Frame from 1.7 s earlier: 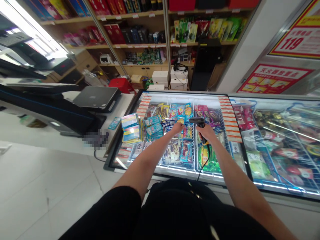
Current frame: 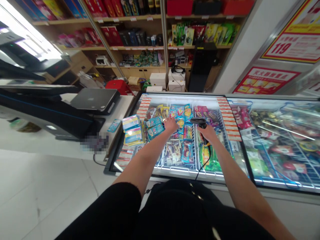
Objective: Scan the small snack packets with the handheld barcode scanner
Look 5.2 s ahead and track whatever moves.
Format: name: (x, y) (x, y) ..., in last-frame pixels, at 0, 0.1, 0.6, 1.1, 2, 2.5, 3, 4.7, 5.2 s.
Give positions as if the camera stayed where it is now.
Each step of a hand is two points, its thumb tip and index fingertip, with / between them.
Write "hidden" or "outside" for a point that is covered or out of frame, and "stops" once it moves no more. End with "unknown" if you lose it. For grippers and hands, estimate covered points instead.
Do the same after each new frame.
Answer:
black handheld barcode scanner: (200, 122) (206, 122) (223, 126) (218, 124) (195, 122) (187, 122) (190, 122) (205, 122) (193, 122)
small dark blue snack packet: (174, 121) (183, 119) (207, 123) (205, 132) hidden hidden hidden hidden hidden
small dark blue snack packet: hidden hidden hidden hidden hidden hidden hidden (187, 121) (176, 120)
left hand: (177, 124)/(174, 120) (184, 122)/(183, 119) (211, 126)/(204, 119) (200, 132)/(201, 129) unknown
right hand: (197, 129)/(199, 131) (203, 129)/(205, 131) (219, 132)/(221, 133) (214, 129)/(217, 132) (193, 129)/(195, 131) (186, 129)/(188, 132) (187, 129)/(190, 131) (202, 128)/(204, 130) (191, 129)/(194, 132)

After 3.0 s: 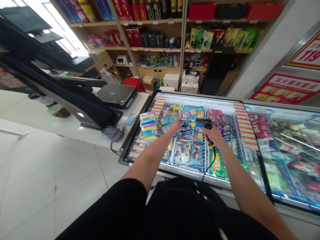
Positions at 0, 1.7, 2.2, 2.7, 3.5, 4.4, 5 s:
black handheld barcode scanner: (206, 123) (222, 124) (209, 123) (209, 123) (238, 129) (225, 127) (225, 124)
small dark blue snack packet: hidden (201, 122) (190, 120) (186, 120) (215, 130) hidden hidden
left hand: (181, 124)/(182, 124) (198, 121)/(198, 124) (187, 118)/(188, 122) (186, 119)/(185, 122) (215, 129)/(210, 127) (200, 124)/(198, 124) unknown
right hand: (202, 129)/(205, 131) (218, 131)/(220, 133) (206, 130)/(210, 133) (206, 130)/(208, 133) (232, 135)/(234, 138) (222, 133)/(224, 135) (221, 131)/(223, 134)

